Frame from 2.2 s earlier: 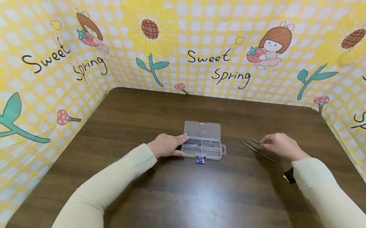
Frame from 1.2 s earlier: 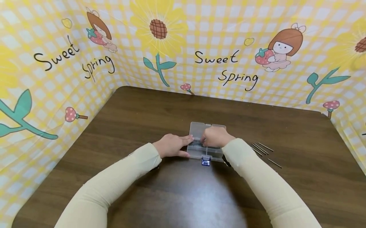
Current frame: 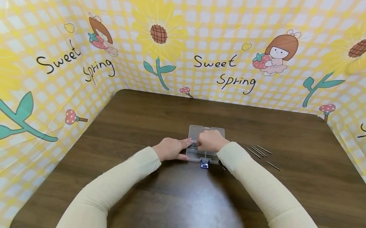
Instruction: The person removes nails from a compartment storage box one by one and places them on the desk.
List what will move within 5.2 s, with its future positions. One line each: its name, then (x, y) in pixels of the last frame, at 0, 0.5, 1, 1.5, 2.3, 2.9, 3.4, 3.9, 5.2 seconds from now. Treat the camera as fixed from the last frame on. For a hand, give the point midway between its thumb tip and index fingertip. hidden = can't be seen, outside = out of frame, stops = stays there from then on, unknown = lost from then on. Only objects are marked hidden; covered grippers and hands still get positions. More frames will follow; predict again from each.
thin metal nail: hidden (209, 144) (231, 145) (268, 153) (277, 161) stops
right hand: (194, 147) (205, 146) (229, 147) (263, 155) (273, 164) (271, 165) (269, 160) (237, 145) (196, 148)

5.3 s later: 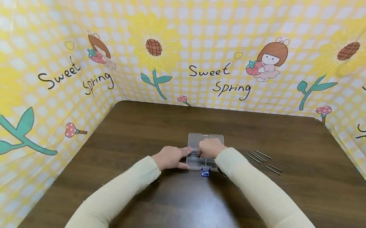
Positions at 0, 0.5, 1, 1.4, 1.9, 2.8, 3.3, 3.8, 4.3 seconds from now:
thin metal nail: hidden hidden hidden (204, 154) (218, 150) hidden hidden hidden (275, 162)
right hand: (194, 156) (195, 154) (195, 155) (197, 153) (217, 153) unknown

